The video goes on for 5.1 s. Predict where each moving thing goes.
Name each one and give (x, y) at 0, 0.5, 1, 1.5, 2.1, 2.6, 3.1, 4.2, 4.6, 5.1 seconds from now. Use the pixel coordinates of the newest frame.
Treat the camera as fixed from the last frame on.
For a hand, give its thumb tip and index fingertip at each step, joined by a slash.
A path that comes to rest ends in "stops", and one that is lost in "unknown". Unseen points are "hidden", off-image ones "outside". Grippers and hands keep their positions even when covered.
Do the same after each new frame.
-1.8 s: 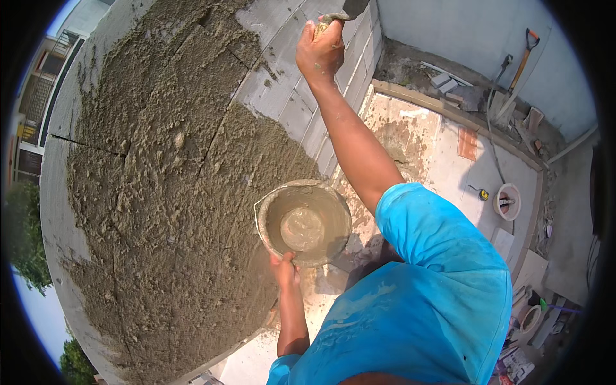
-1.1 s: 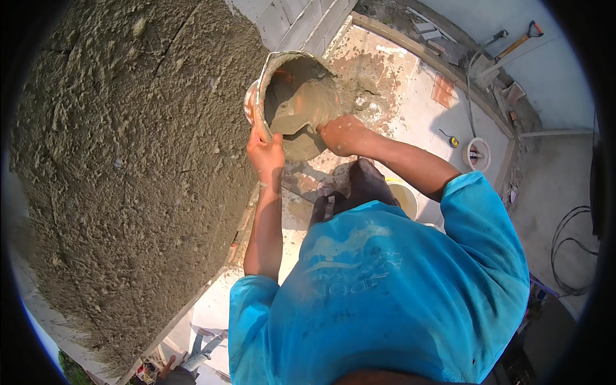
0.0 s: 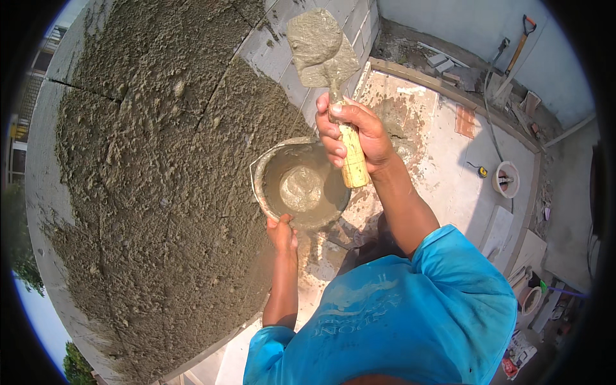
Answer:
orange mortar-coated bucket: (301, 185) (302, 211) (325, 157) (327, 148) (323, 141) (311, 180) (332, 125) (356, 71) (380, 63) (357, 137)
trowel with yellow wooden handle: (334, 91) (253, 166) (330, 176) (352, 141) (340, 151) outside (363, 106) (379, 73) (388, 79) outside
left hand: (290, 217)/(280, 206) (289, 235)/(277, 223) (303, 182)/(294, 172) (309, 177)/(298, 160) (309, 171)/(297, 159) (303, 211)/(291, 204) (338, 154)/(324, 152) (351, 97)/(331, 78) (361, 81)/(353, 81) (365, 158)/(351, 166)
right hand: (336, 106)/(325, 109) (271, 194)/(269, 181) (343, 192)/(343, 186) (356, 168)/(361, 164) (351, 156)/(349, 165) outside (379, 114)/(377, 115) (380, 83)/(386, 89) (395, 80)/(399, 87) outside

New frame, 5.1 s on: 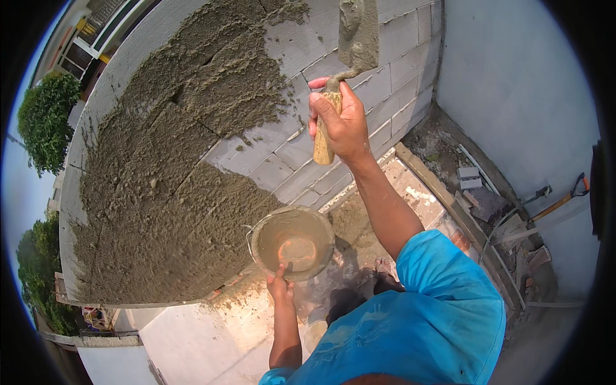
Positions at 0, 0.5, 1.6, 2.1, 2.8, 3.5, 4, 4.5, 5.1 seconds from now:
orange mortar-coated bucket: (292, 244) (300, 286) (349, 280) (343, 267) (340, 262) (345, 255) (334, 284) (336, 282) (343, 277)
trowel with yellow wooden handle: (348, 73) (288, 259) (408, 218) (373, 236) (376, 212) (357, 249) (397, 220) (363, 233) (351, 254)
left hand: (283, 266)/(273, 262) (299, 305)/(288, 303) (348, 302)/(340, 305) (334, 290)/(327, 291) (329, 275)/(322, 270) (341, 257)/(332, 254) (336, 307)/(330, 304) (337, 304)/(333, 300) (340, 296)/(335, 294)
right hand: (313, 98)/(313, 88) (311, 268)/(299, 258) (412, 228)/(418, 228) (374, 239)/(379, 240) (385, 223)/(386, 216) (370, 248)/(367, 244) (402, 214)/(398, 209) (369, 229)/(368, 224) (360, 244)/(357, 242)

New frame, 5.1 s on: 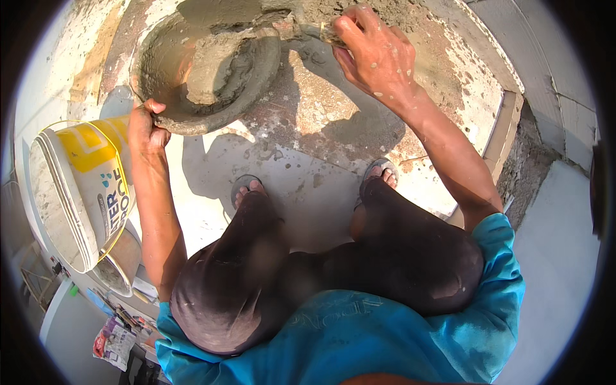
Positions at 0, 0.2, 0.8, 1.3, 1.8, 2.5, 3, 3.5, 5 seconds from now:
orange mortar-coated bucket: (205, 65) (189, 83) (187, 77) (189, 78) (194, 80) stops
trowel with yellow wooden handle: (294, 31) (343, 100) (272, 60) (313, 120) (336, 129) (396, 49) (395, 30) (234, 47) outside
left hand: (160, 106)/(162, 88) (157, 124)/(161, 107) (148, 125)/(155, 110) (146, 118)/(154, 111) (119, 127)/(143, 115) (120, 164)/(140, 155) (137, 164)/(155, 155) (143, 152)/(162, 144) (92, 200)/(83, 188)
right hand: (348, 44)/(352, 30) (366, 116)/(373, 111) (292, 77)/(299, 79) (342, 123)/(348, 123) (359, 132)/(364, 138) (416, 63)/(426, 59) (423, 41)/(436, 34) (273, 60)/(295, 61) (322, 56)/(311, 22)

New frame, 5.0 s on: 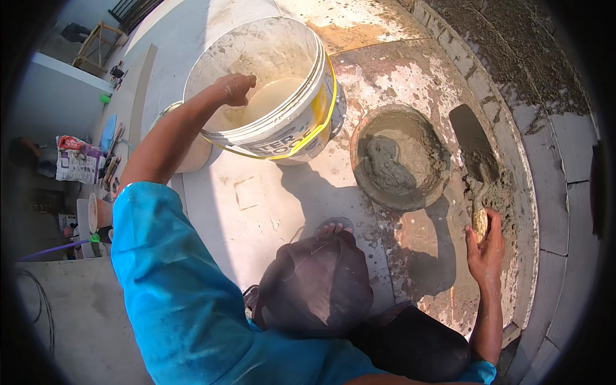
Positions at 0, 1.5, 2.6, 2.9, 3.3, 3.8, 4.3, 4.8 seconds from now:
orange mortar-coated bucket: (399, 158) (399, 158) (399, 158) (399, 158) (399, 158) (399, 158) (413, 163) (408, 163)
trowel with yellow wooden handle: (480, 173) (440, 168) (412, 109) (411, 104) (431, 110) (473, 171) (462, 153) (426, 148)
small yellow-rimmed plastic cup: hidden (283, 81) (403, 140) (421, 148) (224, 44) hidden hidden hidden
left hand: (246, 102)/(249, 87) (292, 102)/(299, 86) (393, 145)/(403, 125) (410, 143)/(425, 130) (229, 60)/(217, 34) (349, 170)/(338, 151) (390, 149)/(387, 150) (386, 141)/(385, 145)
right hand: (469, 231)/(481, 213) (444, 190)/(437, 197) (399, 144)/(403, 132) (399, 150)/(404, 138) (419, 148)/(433, 134) (488, 180)/(502, 178) (466, 155)/(482, 150) (445, 149)/(443, 131)

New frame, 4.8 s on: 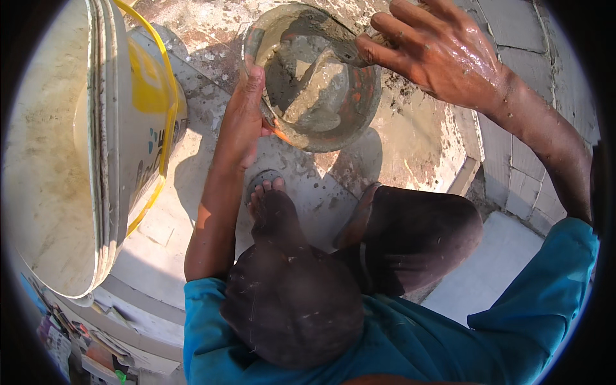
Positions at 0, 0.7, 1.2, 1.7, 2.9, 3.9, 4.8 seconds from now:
orange mortar-coated bucket: (311, 78) (335, 82) (315, 79) (315, 78) (318, 83) (326, 84) (339, 76)
trowel with yellow wooden handle: (348, 60) (374, 115) (366, 71) (306, 17) (361, 63) (404, 92) (402, 154)
left hand: (270, 70)/(263, 68) (323, 103)/(299, 79) (291, 96)/(273, 77) (287, 89)/(274, 73) (288, 99)/(276, 81) (307, 115)/(285, 91) (316, 92)/(297, 73)
right hand: (382, 53)/(368, 28) (382, 111)/(391, 116) (394, 85)/(396, 63) (363, 34)/(351, 16) (393, 68)/(391, 44) (419, 106)/(424, 121) (424, 180)/(423, 177)

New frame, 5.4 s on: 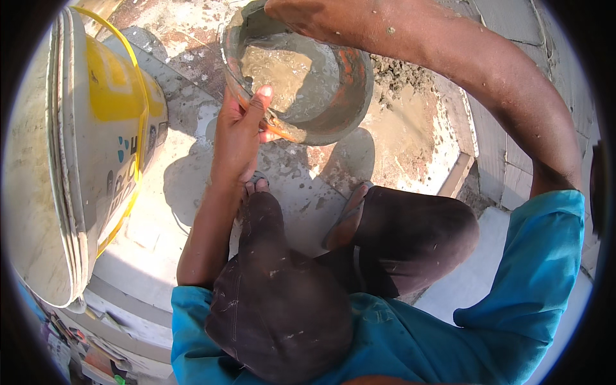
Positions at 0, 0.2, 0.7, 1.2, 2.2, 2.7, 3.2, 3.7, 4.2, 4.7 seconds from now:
orange mortar-coated bucket: (297, 73) (273, 76) (286, 73) (271, 76) (265, 79) (270, 86) stops
trowel with yellow wooden handle: (299, 76) (257, 49) (320, 43) (321, 73) (272, 30) (288, 85) (262, 74) (275, 83) (334, 21) (265, 74)
left hand: (253, 88)/(241, 71) (231, 80)/(227, 66) (254, 87)/(252, 71) (236, 100)/(223, 83) (229, 96)/(221, 80) (246, 135)/(215, 155) (269, 176)/(247, 162) (295, 360)/(287, 357) (213, 345)/(216, 342) (241, 118)/(243, 115)
right hand: (291, 9)/outside (317, 43)/(315, 32) (351, 39)/(350, 26) (346, 78)/(351, 70) outside (281, 59)/(294, 52) (266, 54)/(273, 53) (259, 56)/(266, 51) outside (263, 41)/(265, 41)

